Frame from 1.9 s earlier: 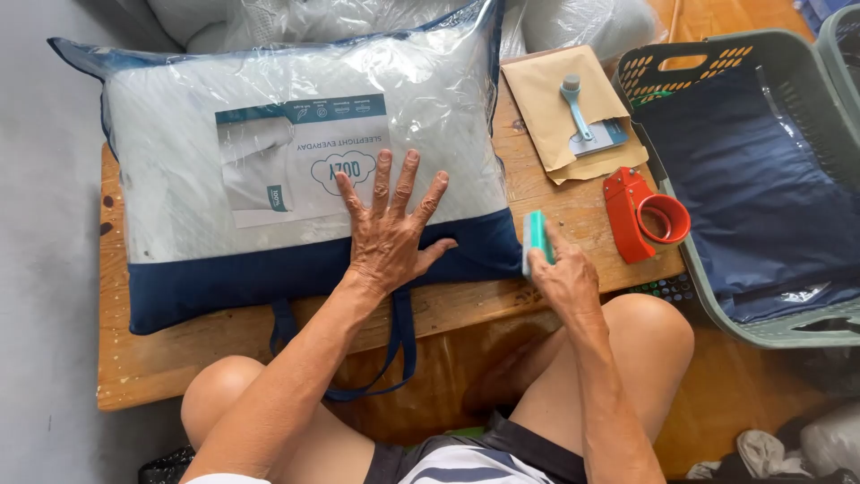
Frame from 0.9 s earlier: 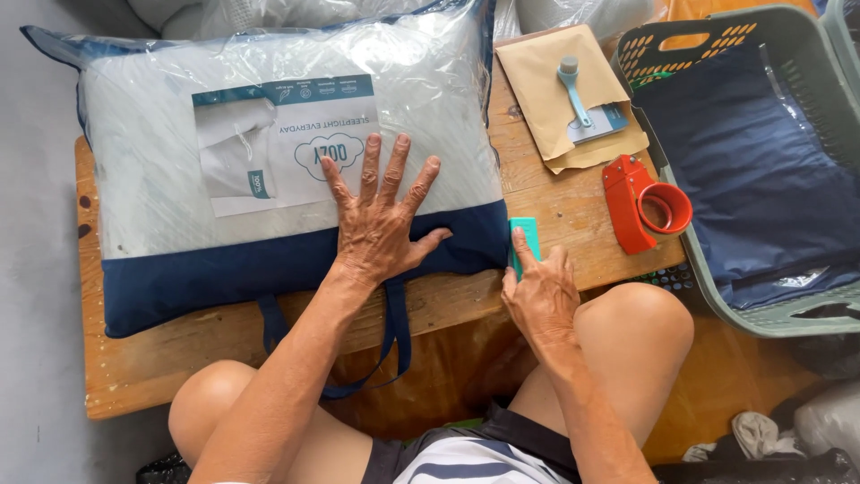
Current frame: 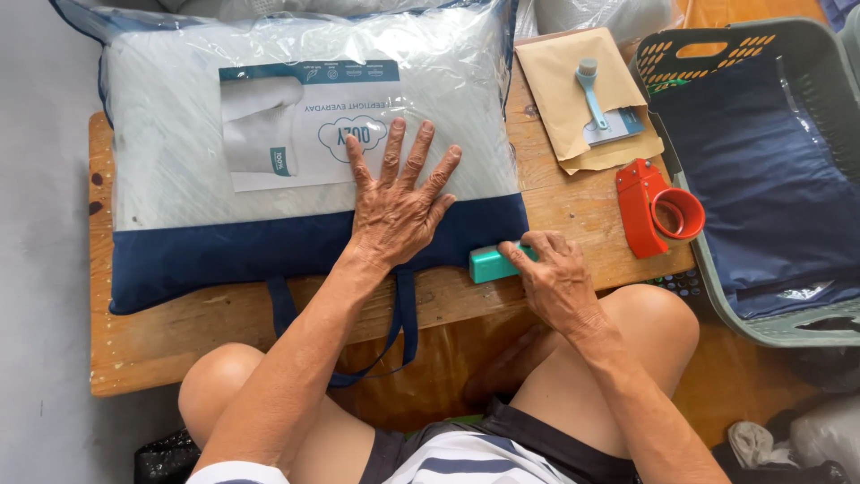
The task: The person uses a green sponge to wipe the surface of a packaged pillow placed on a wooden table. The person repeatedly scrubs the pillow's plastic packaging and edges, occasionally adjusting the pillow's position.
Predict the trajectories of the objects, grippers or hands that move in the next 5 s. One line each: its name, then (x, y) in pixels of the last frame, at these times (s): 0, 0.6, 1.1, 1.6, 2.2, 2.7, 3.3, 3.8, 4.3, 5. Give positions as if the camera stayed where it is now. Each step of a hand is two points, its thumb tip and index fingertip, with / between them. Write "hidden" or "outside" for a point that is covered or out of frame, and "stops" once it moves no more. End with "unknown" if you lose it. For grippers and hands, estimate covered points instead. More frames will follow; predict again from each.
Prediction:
green scrubbing sponge brush: (500, 261) (447, 220) (459, 215) (448, 213) (411, 223) (413, 249) (564, 127) (408, 224) (436, 188) (373, 235)
pillow in clear and navy packaging: (312, 145) (312, 145) (312, 145) (312, 145) (312, 145) (312, 145) (364, 137) stops
left hand: (453, 192)/(462, 147) (424, 158)/(436, 129) (426, 156)/(436, 124) (419, 142)/(432, 114) (391, 126)/(427, 111) (318, 85)/(354, 62) (185, 146)/(197, 180) (300, 145)/(258, 86) (295, 145)/(259, 89) (292, 143)/(257, 90)
right hand: (524, 264)/(503, 246) (466, 235)/(457, 199) (476, 235)/(481, 191) (464, 231)/(463, 190) (431, 240)/(423, 202) (435, 265)/(421, 229) (565, 147)/(573, 127) (424, 230)/(417, 210) (435, 212)/(450, 171) (386, 244)/(378, 224)

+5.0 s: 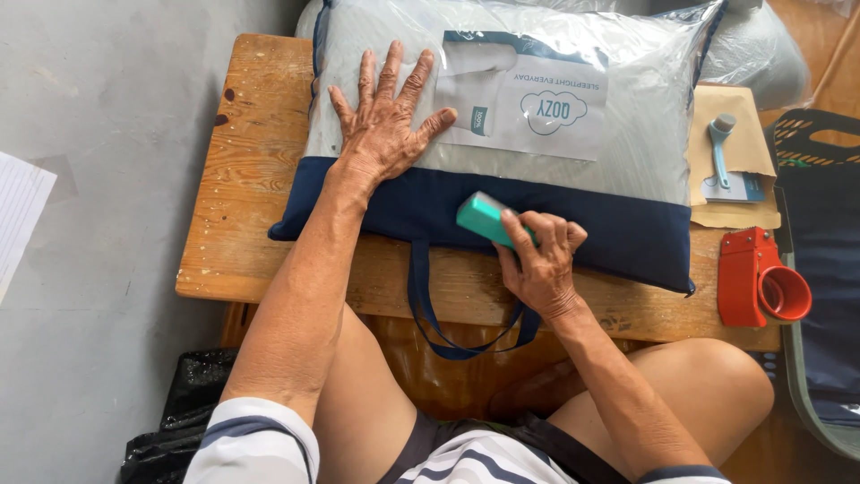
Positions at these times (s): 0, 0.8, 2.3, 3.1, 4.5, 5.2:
green scrubbing sponge brush: (492, 222) (469, 224) (384, 211) (371, 246) (329, 260) (312, 274)
left hand: (452, 113)/(430, 54) (454, 111)/(431, 51) (365, 105)/(330, 82) (373, 125)/(324, 114) (377, 132)/(317, 116) (376, 123)/(316, 111)
right hand: (498, 235)/(504, 213) (480, 240)/(485, 210) (404, 223)/(388, 201) (400, 249)/(369, 236) (358, 277)/(314, 242) (328, 285)/(306, 249)

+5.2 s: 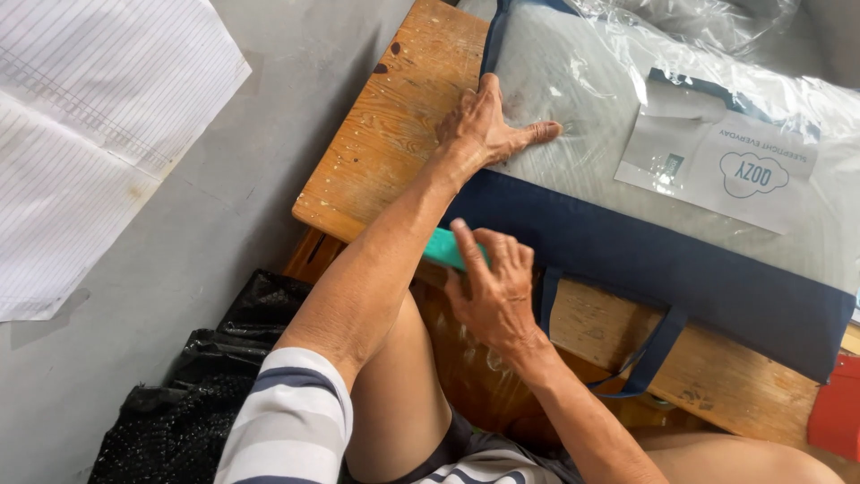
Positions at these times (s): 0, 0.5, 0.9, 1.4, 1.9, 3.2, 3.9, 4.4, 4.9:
green scrubbing sponge brush: (450, 249) (501, 225) (448, 243) (452, 205) hidden (522, 241) (454, 205) (475, 218) (480, 262)
pillow in clear and navy packaging: (676, 175) (673, 174) (670, 176) (664, 177) (667, 175) (663, 176) (660, 165) stops
left hand: (561, 127)/(491, 95) (558, 126)/(491, 93) (557, 132)/(489, 97) (552, 144)/(494, 113) (555, 148)/(495, 121) (473, 140)/(454, 161) (475, 153)/(461, 161) (476, 153)/(461, 163) (477, 163)/(463, 199)
right hand: (455, 264)/(460, 223) (504, 240)/(523, 214) (475, 262)/(460, 222) (447, 237)/(444, 213) (430, 280)/(426, 262) (511, 264)/(544, 227) (464, 240)/(453, 202) (476, 246)/(493, 202) (473, 282)/(497, 254)

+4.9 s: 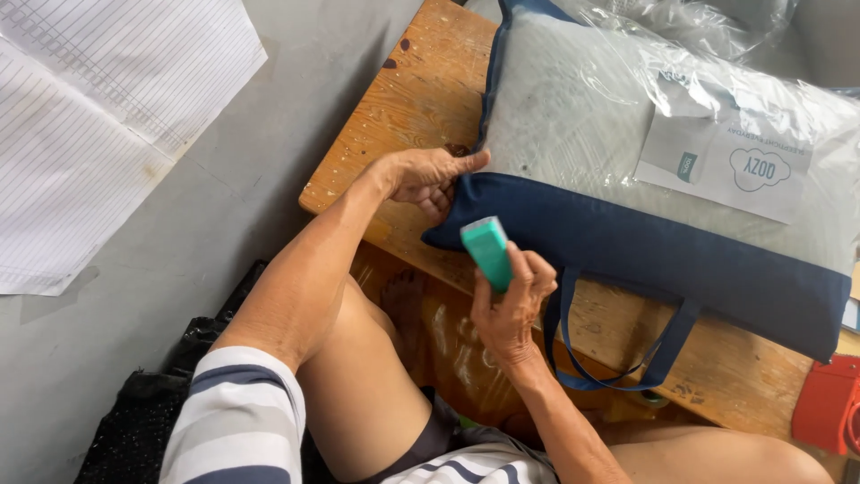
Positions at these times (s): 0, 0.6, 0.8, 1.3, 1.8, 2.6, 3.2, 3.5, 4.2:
green scrubbing sponge brush: (490, 253) (499, 216) (512, 195) (444, 225) (423, 290) (614, 220) (747, 335) (781, 335) (681, 226)
pillow in clear and navy packaging: (669, 167) (670, 164) (664, 164) (664, 167) (668, 165) (661, 174) (679, 181) stops
left hand: (491, 155)/(472, 193) (468, 163)/(463, 180) (455, 162)/(448, 171) (463, 160)/(452, 171) (465, 163)/(453, 175) (460, 167)/(452, 174) (614, 312)/(679, 257) (629, 309)/(680, 245) (622, 130)/(624, 114)
right hand: (482, 273)/(509, 245) (493, 241)/(522, 199) (514, 226)/(527, 178) (455, 257)/(449, 225) (434, 315)/(429, 287) (592, 243)/(657, 209) (713, 338)/(776, 342) (745, 333)/(813, 340) (653, 236)/(709, 228)

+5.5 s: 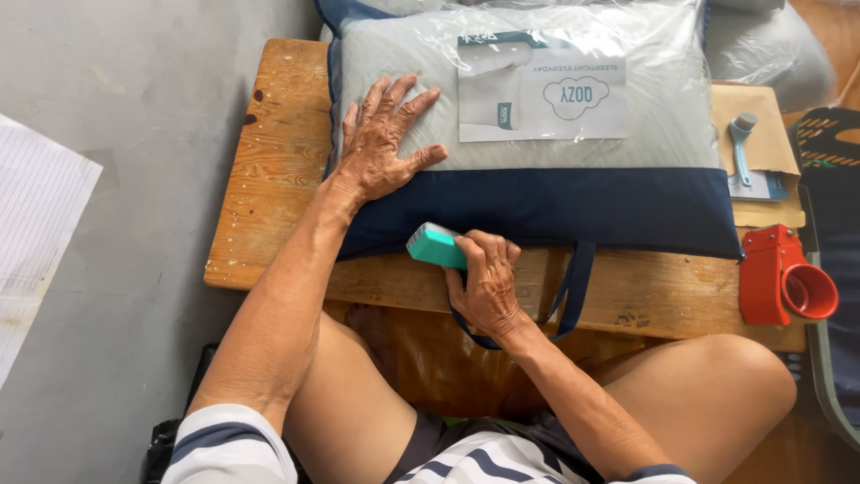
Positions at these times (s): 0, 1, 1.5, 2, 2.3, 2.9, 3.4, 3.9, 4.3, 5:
green scrubbing sponge brush: (441, 249) (629, 224) (525, 201) (700, 183) (715, 194) (660, 203) (603, 210) (715, 239) (707, 215) (713, 190)
left hand: (443, 151)/(437, 94) (489, 196)/(485, 82) (482, 203)/(482, 89) (480, 209)/(485, 93) (483, 208)/(491, 95) (476, 204)/(484, 90) (472, 199)/(483, 86) (501, 177)/(485, 85) (637, 200)/(649, 126) (609, 226)/(637, 167)
right hand: (448, 258)/(457, 241) (599, 229)/(677, 209) (512, 223)/(528, 193) (678, 198)/(738, 165) (710, 201)/(745, 174) (629, 217)/(702, 188) (585, 224)/(617, 198) (693, 243)/(763, 217) (681, 225)/(764, 188) (717, 194)/(722, 178)

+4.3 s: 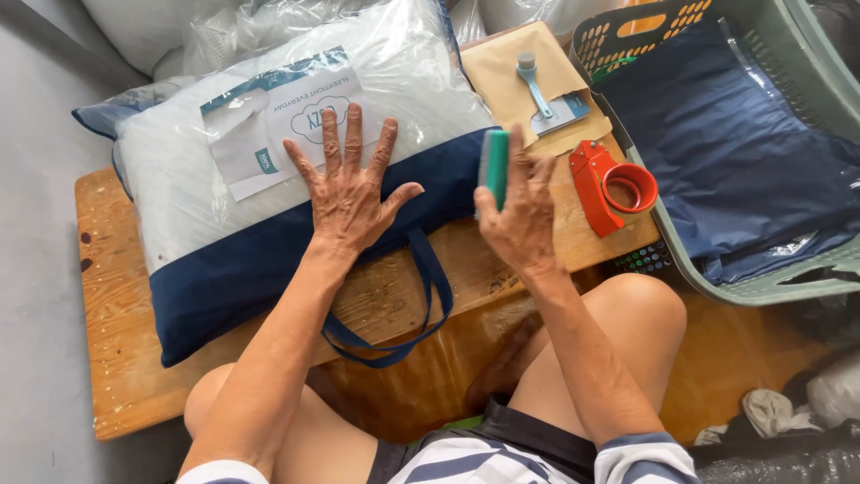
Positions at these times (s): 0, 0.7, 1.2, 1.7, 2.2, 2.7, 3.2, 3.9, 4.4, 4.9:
green scrubbing sponge brush: (494, 168) (507, 137) (544, 161) (525, 166) (499, 148) (399, 154) (354, 200) (298, 215) (355, 99) (300, 131)
pillow in clear and navy packaging: (309, 169) (306, 169) (308, 169) (310, 167) (304, 158) (286, 192) (284, 192) (270, 194) (263, 207) (253, 216)
left hand: (424, 186)/(394, 120) (426, 214)/(405, 159) (424, 211)/(401, 155) (426, 206)/(399, 147) (198, 178)/(127, 172) (276, 275)/(196, 294) (336, 171)/(314, 119) (133, 287)/(150, 300) (209, 306)/(212, 324) (208, 314)/(229, 319)
right hand: (484, 185)/(519, 127) (509, 141)/(512, 123) (547, 169)/(546, 156) (517, 187)/(543, 142) (484, 172)/(513, 125) (400, 181)/(407, 124) (363, 222)/(355, 178) (311, 237)/(304, 201) (361, 120)/(367, 84) (311, 150)/(302, 116)

